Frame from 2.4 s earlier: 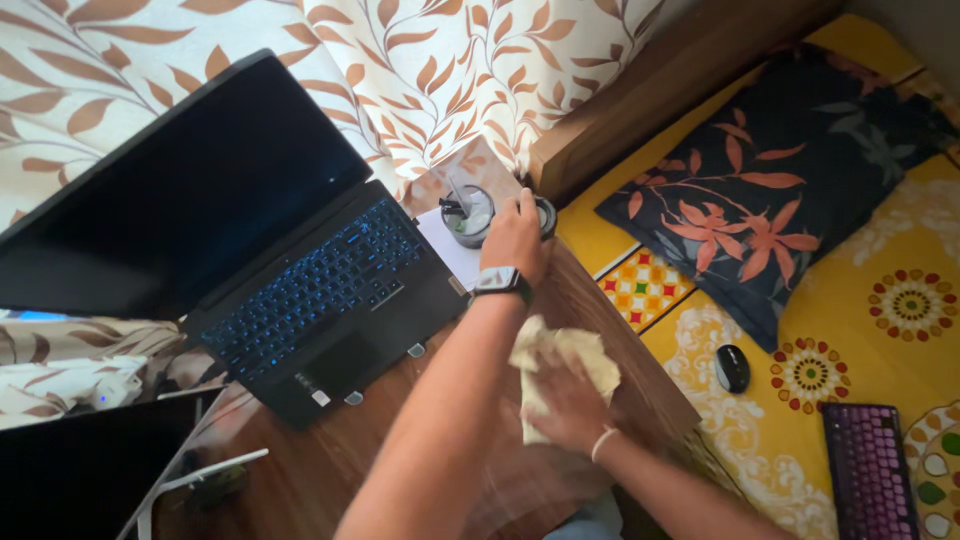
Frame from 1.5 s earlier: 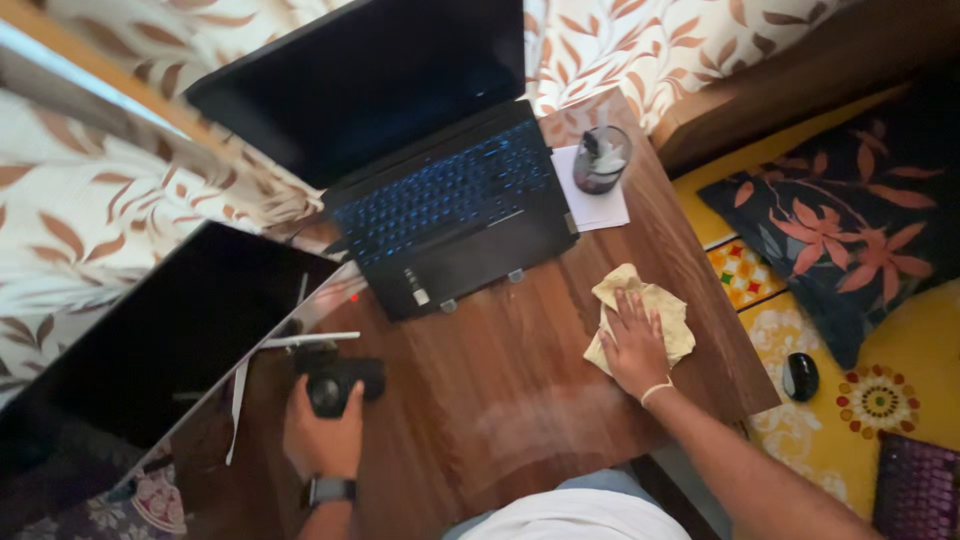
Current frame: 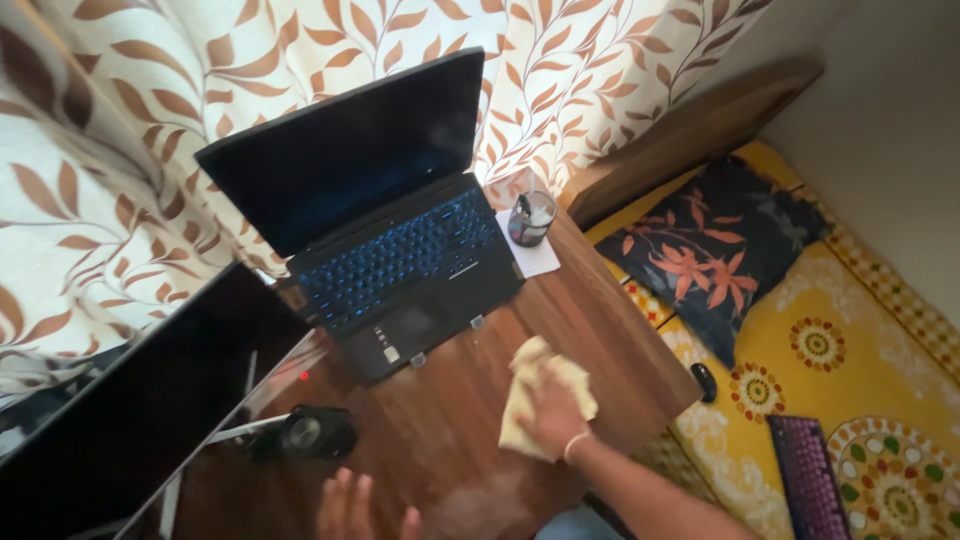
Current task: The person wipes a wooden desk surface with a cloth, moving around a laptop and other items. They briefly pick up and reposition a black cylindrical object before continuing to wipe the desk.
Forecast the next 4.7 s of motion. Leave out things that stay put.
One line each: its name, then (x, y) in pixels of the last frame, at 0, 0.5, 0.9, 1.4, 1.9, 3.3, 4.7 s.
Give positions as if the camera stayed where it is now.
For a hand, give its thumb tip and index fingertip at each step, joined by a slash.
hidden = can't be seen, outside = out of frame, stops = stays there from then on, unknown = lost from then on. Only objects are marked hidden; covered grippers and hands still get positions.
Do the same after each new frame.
pale yellow cloth: (546, 396) (628, 335) (591, 258) (528, 183) (599, 264) (616, 292) (597, 319)
black mesh pen holder: (530, 219) (530, 219) (530, 219) (530, 219) (530, 219) (530, 219) (508, 179)
left hand: (409, 503)/(363, 480) (557, 401)/(539, 362) (573, 365)/(559, 324) (586, 357)/(570, 316) (584, 359)/(569, 319) (586, 362)/(564, 322) (587, 354)/(564, 313)
right hand: (515, 418)/(527, 378) (593, 351)/(604, 320) (592, 277)/(582, 253) (545, 203)/(537, 199) (585, 290)/(581, 267) (602, 320)/(600, 305) (519, 162)/(521, 173)

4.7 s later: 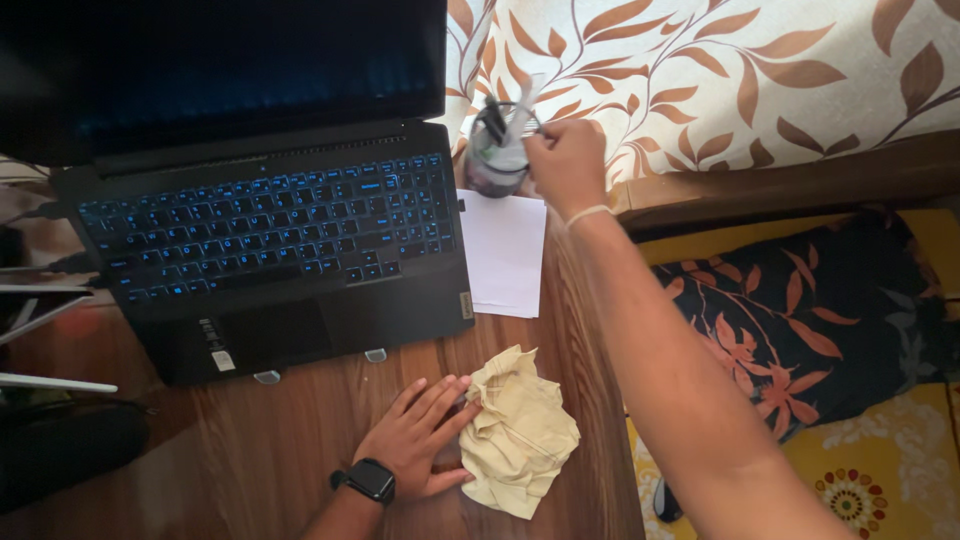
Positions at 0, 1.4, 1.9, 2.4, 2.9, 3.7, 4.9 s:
pale yellow cloth: (518, 432) (572, 291) (568, 255) (567, 403) (582, 375) (573, 382) (569, 352)
right hand: (532, 132)/(532, 150) (587, 282)/(571, 257) (582, 249)/(564, 230) (528, 423)/(541, 379) (550, 373)/(580, 333) (533, 383)/(566, 342) (523, 352)/(537, 315)

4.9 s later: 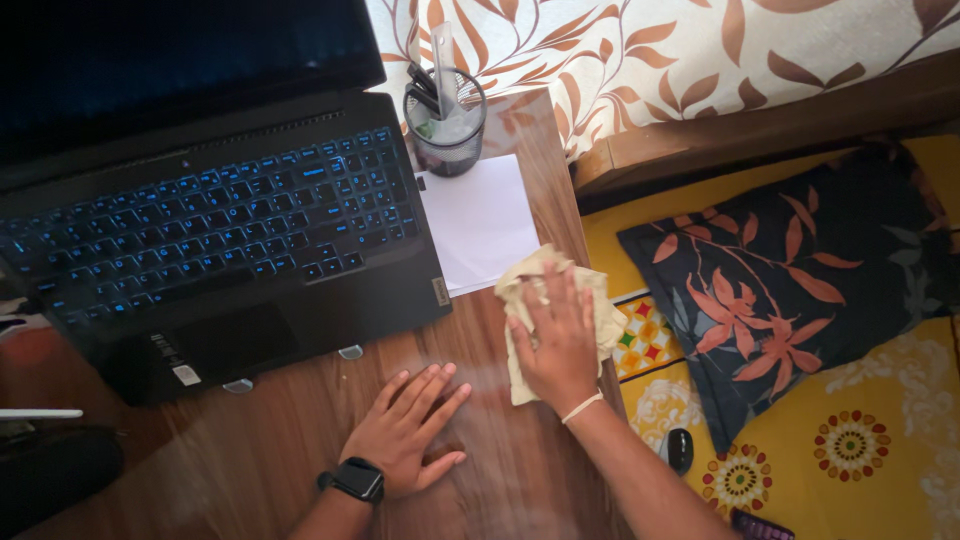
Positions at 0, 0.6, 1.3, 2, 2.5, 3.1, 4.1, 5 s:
pale yellow cloth: (558, 318) (501, 366) (528, 363) (498, 375) (460, 394) (272, 408) (257, 397) (260, 447)
left hand: (462, 455)/(464, 385) (459, 454)/(459, 386) (460, 451)/(460, 384) (451, 453)/(448, 391) (232, 523)/(237, 461) (158, 538)/(165, 465) (151, 537)/(158, 463) (151, 533)/(160, 461)
right hand: (510, 322)/(522, 282) (472, 382)/(469, 338) (500, 372)/(508, 325) (469, 384)/(475, 341) (425, 370)/(458, 335) (228, 405)/(237, 354) (208, 387)/(225, 343) (232, 475)/(243, 419)

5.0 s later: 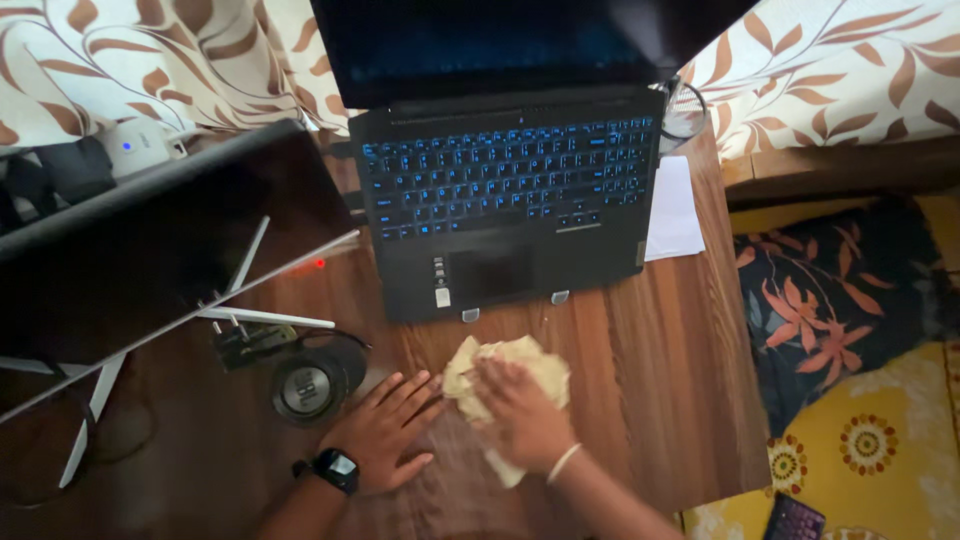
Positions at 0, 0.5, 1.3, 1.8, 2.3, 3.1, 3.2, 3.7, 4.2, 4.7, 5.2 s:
pale yellow cloth: (507, 393) (563, 364) (497, 405) (582, 383) (588, 368) (560, 372) (510, 422) (649, 357) (678, 418) (509, 454) (652, 478)
right hand: (483, 416)/(489, 370) (519, 364)/(552, 327) (470, 429)/(480, 379) (552, 380)/(587, 350) (553, 358)/(585, 332) (536, 378)/(562, 347) (484, 444)/(498, 395) (629, 344)/(661, 325) (641, 417)/(666, 383) (488, 483)/(501, 427) (621, 459)/(658, 442)

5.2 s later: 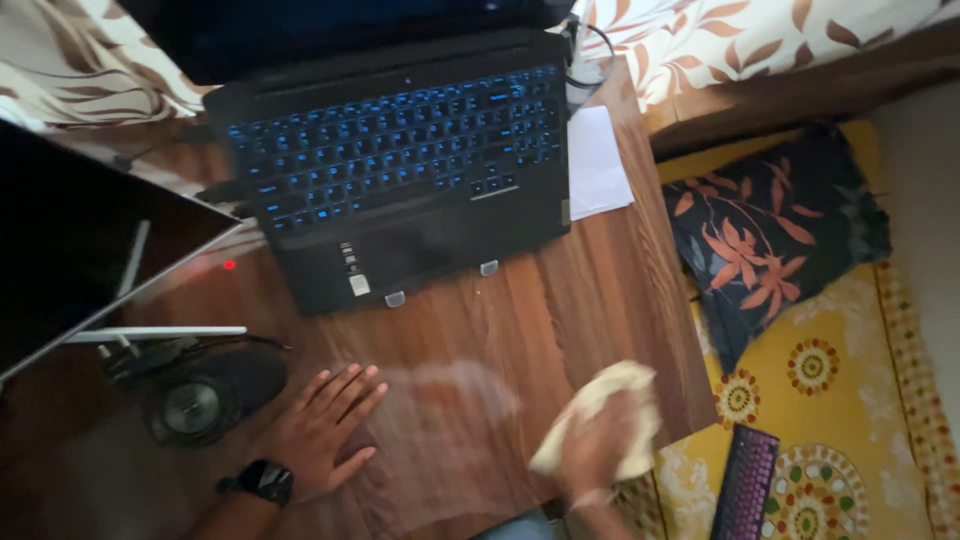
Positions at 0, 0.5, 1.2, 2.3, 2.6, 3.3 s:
pale yellow cloth: (603, 423) (561, 321) (577, 323) (491, 335) stops
right hand: (572, 409)/(607, 387) (524, 345)/(540, 301) (535, 326)/(564, 290) (455, 348)/(473, 301) (450, 348)/(482, 293) (450, 348)/(493, 291)

